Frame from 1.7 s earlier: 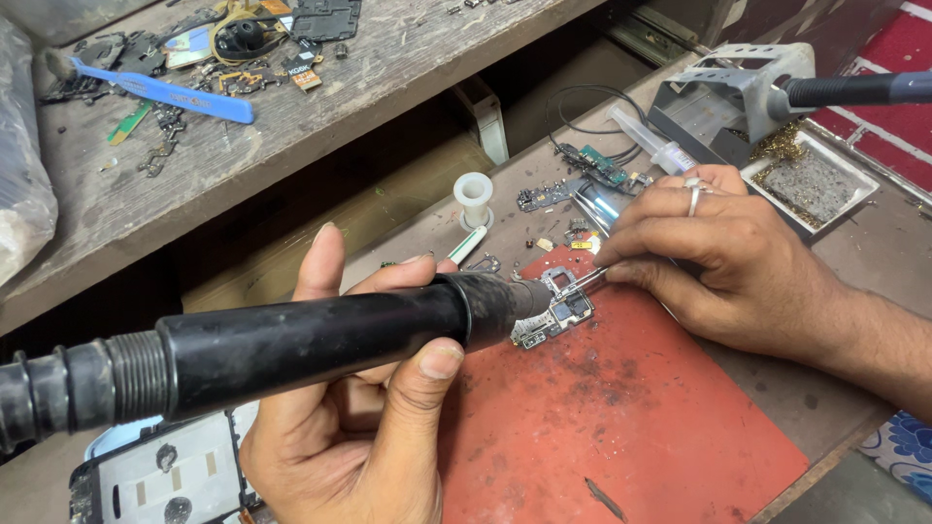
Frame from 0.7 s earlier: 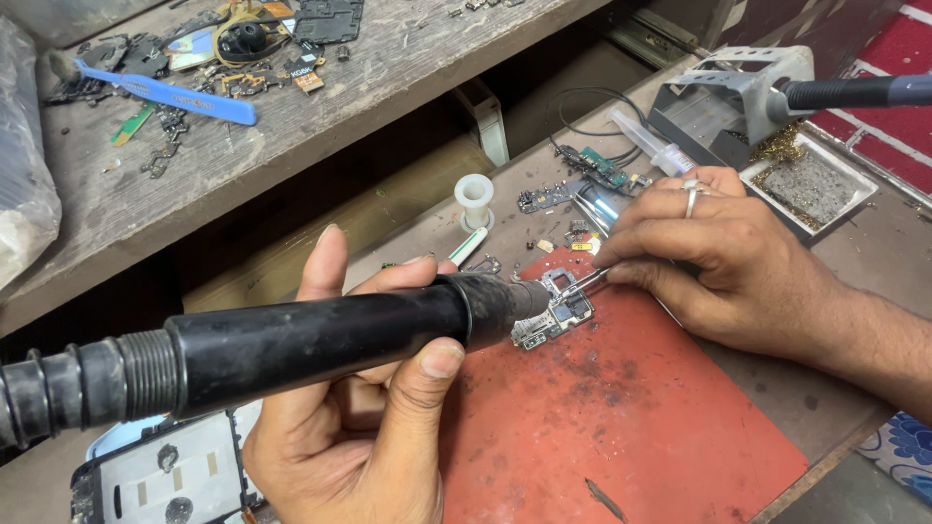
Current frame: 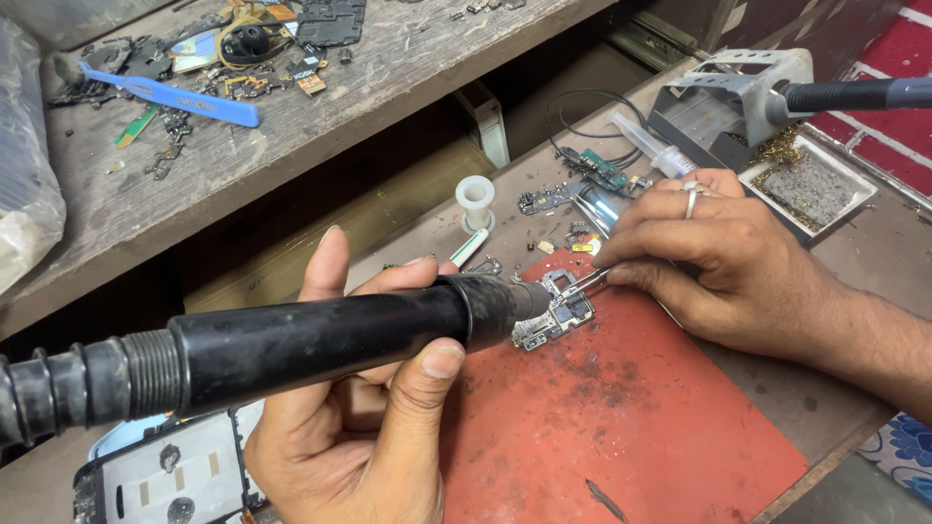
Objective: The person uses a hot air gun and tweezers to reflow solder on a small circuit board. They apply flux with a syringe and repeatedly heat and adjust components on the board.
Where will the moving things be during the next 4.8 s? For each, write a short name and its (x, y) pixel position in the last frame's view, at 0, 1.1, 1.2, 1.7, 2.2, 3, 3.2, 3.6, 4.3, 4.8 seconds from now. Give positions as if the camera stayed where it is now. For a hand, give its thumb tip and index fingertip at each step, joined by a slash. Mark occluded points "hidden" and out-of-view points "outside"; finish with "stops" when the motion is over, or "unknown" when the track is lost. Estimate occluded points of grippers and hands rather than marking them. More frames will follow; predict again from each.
silver metal tweezers: (593, 278) (591, 277) (591, 277) (591, 276) (591, 278) (591, 276) (593, 273) (604, 246) (611, 236) (600, 233)
right hand: (619, 279)/(615, 272) (617, 279)/(613, 274) (616, 279)/(613, 273) (618, 279)/(614, 273) (617, 279)/(613, 274) (617, 277)/(615, 268) (621, 274)/(617, 267) (636, 248)/(630, 239) (639, 242)/(631, 235) (633, 227)/(620, 220)

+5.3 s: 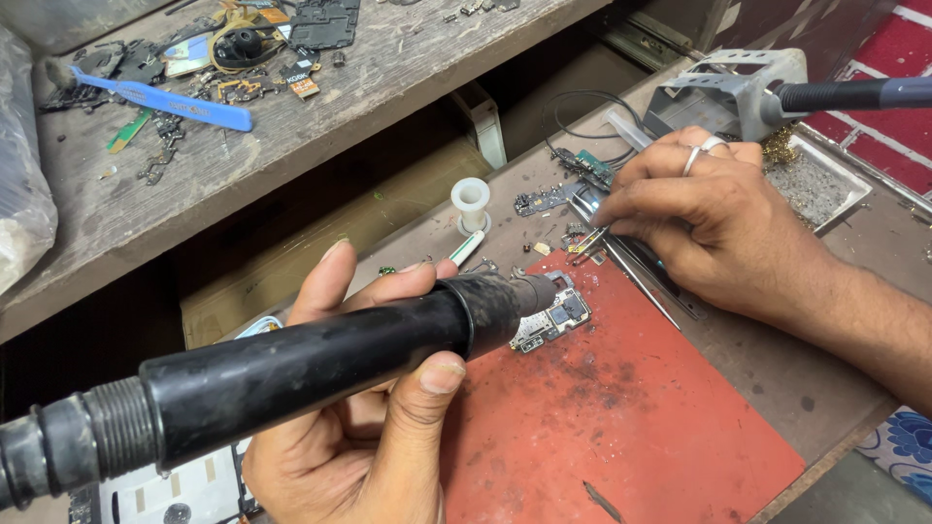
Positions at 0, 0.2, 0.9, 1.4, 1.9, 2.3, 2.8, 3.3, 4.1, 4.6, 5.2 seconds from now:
right hand: (624, 229)/(611, 227) (624, 230)/(610, 227) (625, 228)/(609, 227) (631, 232)/(620, 228) (627, 244)/(623, 235) (632, 240)/(625, 232) (631, 246)/(627, 242) stops

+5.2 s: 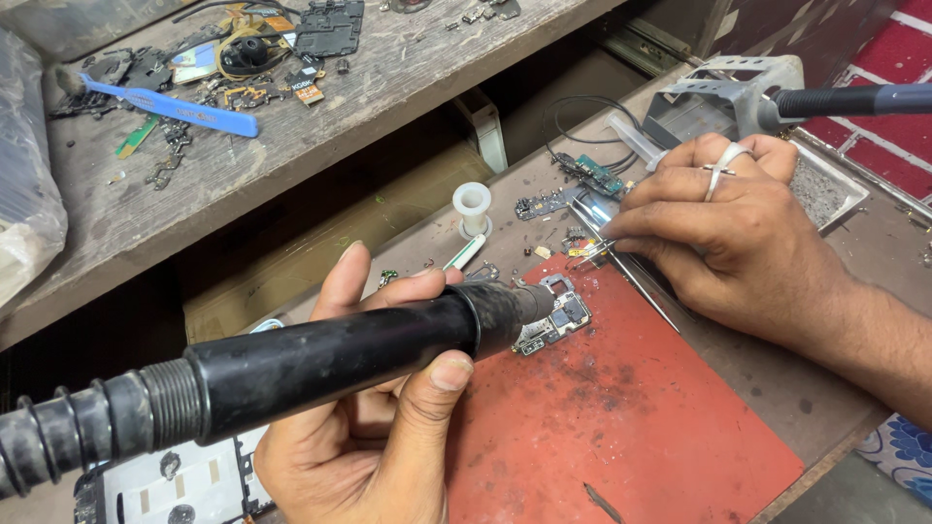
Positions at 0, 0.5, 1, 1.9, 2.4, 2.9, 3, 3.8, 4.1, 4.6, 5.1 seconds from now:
silver metal tweezers: (600, 247) (599, 248) (599, 247) (593, 276) (587, 281) stops
right hand: (628, 248)/(623, 244) (632, 245)/(622, 242) (627, 244)/(622, 244) (628, 270)/(618, 266) (624, 274)/(606, 273) (616, 279)/(609, 279) (615, 279)/(607, 279) (629, 277)/(605, 279) (634, 275)/(607, 278) (623, 271)/(609, 275) (623, 273)/(608, 277)

